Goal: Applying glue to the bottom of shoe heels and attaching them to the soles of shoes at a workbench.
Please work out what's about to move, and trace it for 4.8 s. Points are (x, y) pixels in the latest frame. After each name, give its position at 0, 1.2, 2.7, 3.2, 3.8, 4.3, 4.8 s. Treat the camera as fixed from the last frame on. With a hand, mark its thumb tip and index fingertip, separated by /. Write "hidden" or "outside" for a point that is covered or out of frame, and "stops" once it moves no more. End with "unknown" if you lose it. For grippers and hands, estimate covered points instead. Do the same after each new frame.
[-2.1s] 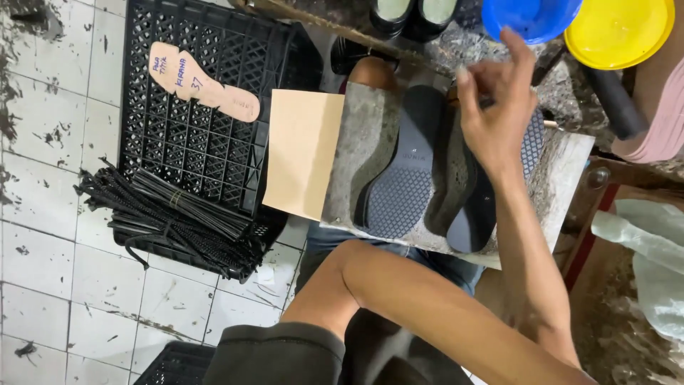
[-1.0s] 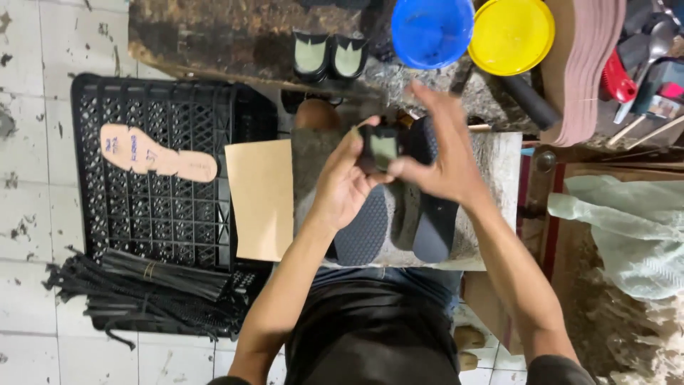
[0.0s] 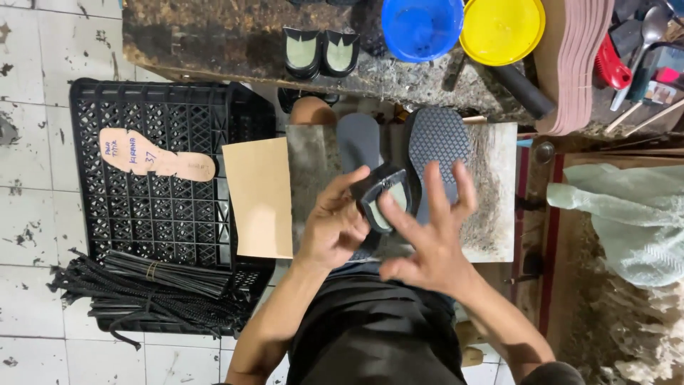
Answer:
black block heel: (384, 199) (391, 219) (358, 183) (375, 205) (384, 221) (389, 210) (389, 223)
left hand: (356, 208)/(364, 173) (365, 229)/(376, 195) (331, 183)/(346, 148) (344, 199)/(357, 165) (352, 218)/(369, 182) (355, 208)/(372, 174) (364, 214)/(388, 188)
right hand: (391, 265)/(393, 193) (390, 283)/(413, 204) (404, 56)/(426, 29) (379, 277)/(381, 206) (380, 298)/(384, 225) (382, 312)/(383, 245) (393, 295)/(398, 215)

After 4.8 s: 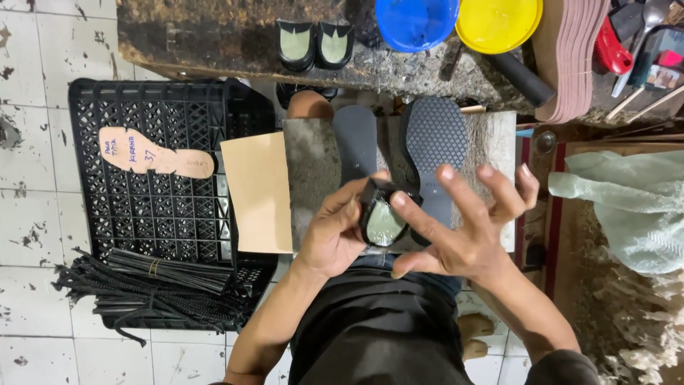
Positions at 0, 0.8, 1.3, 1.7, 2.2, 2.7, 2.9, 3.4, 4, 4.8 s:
black block heel: (385, 214) (411, 226) (421, 191) (406, 211) (412, 204) (409, 201) (408, 206) (407, 205) (402, 199) (402, 183)
black rubber sole: (356, 150) (358, 178) (347, 190) (374, 236) (382, 249) (385, 246) (386, 245) (386, 245) (386, 242) (391, 227)
left hand: (360, 206)/(384, 180) (367, 200)/(368, 171) (363, 167)/(353, 146) (355, 183)/(372, 179) (370, 202)/(396, 183) (376, 207)/(395, 183) (373, 208)/(394, 186) (373, 206)/(398, 186) (371, 204)/(395, 186) (401, 210)/(394, 183)
right hand: (389, 285)/(392, 205) (436, 256)/(402, 164) (444, 199)/(443, 135) (404, 247)/(482, 178) (405, 237)/(491, 185) (403, 232)/(488, 179) (407, 238)/(490, 193) (409, 234)/(478, 194) (420, 236)/(508, 184) (417, 208)/(448, 135)

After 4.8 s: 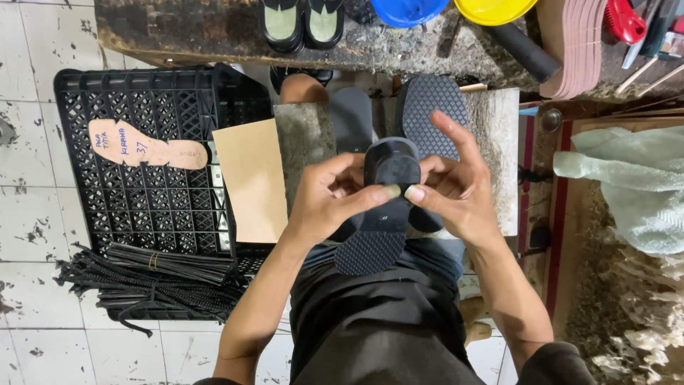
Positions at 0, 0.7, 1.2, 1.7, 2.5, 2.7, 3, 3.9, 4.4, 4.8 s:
black block heel: (392, 167) (392, 148) (392, 149) (401, 184) (385, 133) (380, 127) (378, 124) hidden hidden hidden
black rubber sole: (382, 214) (383, 211) (382, 209) (384, 226) (375, 193) (372, 189) (371, 185) outside outside outside
left hand: (391, 196)/(383, 167) (390, 165)/(383, 150) (391, 169)/(382, 155) (397, 222)/(386, 186) (385, 155)/(375, 133) (380, 149)/(371, 128) (381, 147)/(372, 125) (334, 45)/outside outside outside
right hand: (409, 192)/(441, 112) (411, 163)/(436, 104) (412, 168)/(438, 104) (416, 220)/(473, 125) (404, 157)/(438, 91) (399, 150)/(433, 84) (397, 150)/(433, 81) outside unknown

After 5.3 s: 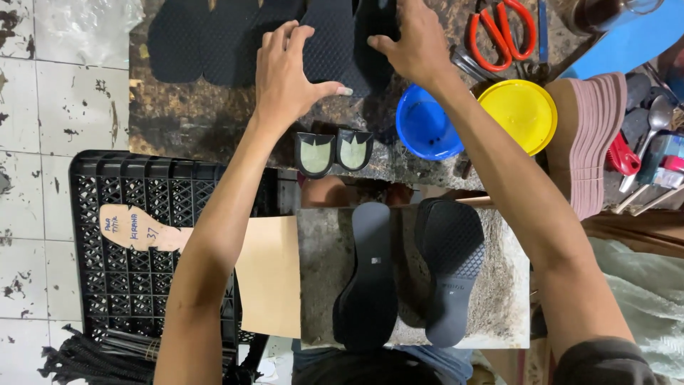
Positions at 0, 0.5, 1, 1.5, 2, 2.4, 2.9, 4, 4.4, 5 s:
black rubber sole: (328, 37) (320, 61) (320, 61) (320, 61) hidden hidden hidden hidden hidden hidden
black block heel: (315, 154) (315, 154) (307, 207) (381, 292) (401, 321) (412, 353) (408, 354) (417, 364) stops
left hand: (343, 86)/(311, 31) (331, 157)/(311, 102) (353, 241)/(306, 200) (360, 309)/(384, 275) (383, 361)/(390, 320) outside/(406, 350) outside/(406, 356) outside/(419, 348) outside/(413, 345) outside/(416, 337)
right hand: (370, 34)/outside (424, 133)/(452, 78) (418, 186)/(445, 136) (489, 301)/(465, 281) outside outside outside outside outside outside

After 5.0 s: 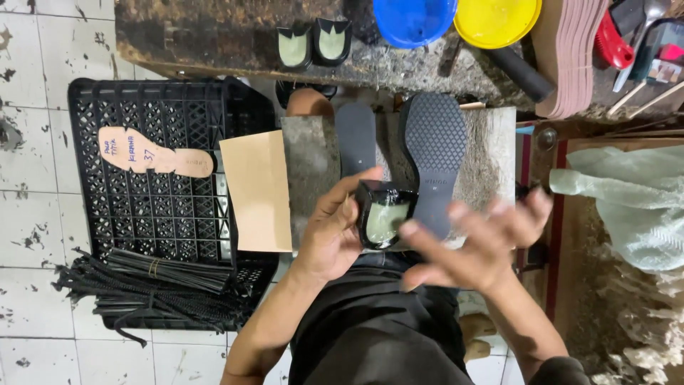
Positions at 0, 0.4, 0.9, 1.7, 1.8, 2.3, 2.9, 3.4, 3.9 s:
black block heel: (385, 215) (385, 260) (425, 207) (429, 190) (422, 196) (404, 200) (407, 198) (409, 204) (409, 204)
black rubber sole: (356, 144) (356, 144) (357, 176) (351, 185) (358, 199) (378, 241) (381, 243) (384, 247) (383, 248)
left hand: (355, 200)/(378, 168) (376, 263)/(401, 179) (381, 162)/(350, 136) (346, 150)/(331, 128) (338, 149)/(344, 140) (372, 196)/(396, 177) (377, 207)/(399, 188) (371, 214)/(397, 202) (368, 214)/(395, 208)
right hand: (394, 285)/(400, 226) (409, 263)/(384, 185) (443, 238)/(436, 148) (447, 217)/(475, 139) (433, 226)/(480, 143) (404, 230)/(478, 176) (404, 230)/(480, 177) (408, 237)/(479, 192) (408, 234)/(473, 194)

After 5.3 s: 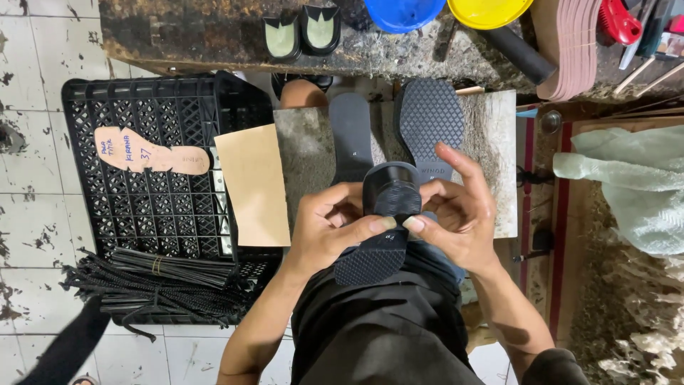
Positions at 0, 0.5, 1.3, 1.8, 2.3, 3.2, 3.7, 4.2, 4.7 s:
black block heel: (392, 192) (392, 189) (390, 159) (395, 178) (379, 144) hidden hidden hidden hidden
black rubber sole: (377, 235) (378, 234) (379, 221) (380, 229) (366, 200) outside outside outside outside
left hand: (390, 225)/(383, 196) (389, 221)/(382, 196) (391, 177)/(383, 164) (393, 204)/(383, 182) (379, 175)/(370, 151) outside unknown
right hand: (411, 223)/(445, 145) (408, 219)/(438, 144) (406, 177)/(428, 127) (412, 205)/(448, 134) (395, 177)/(436, 99) outside outside outside (354, 26)/outside

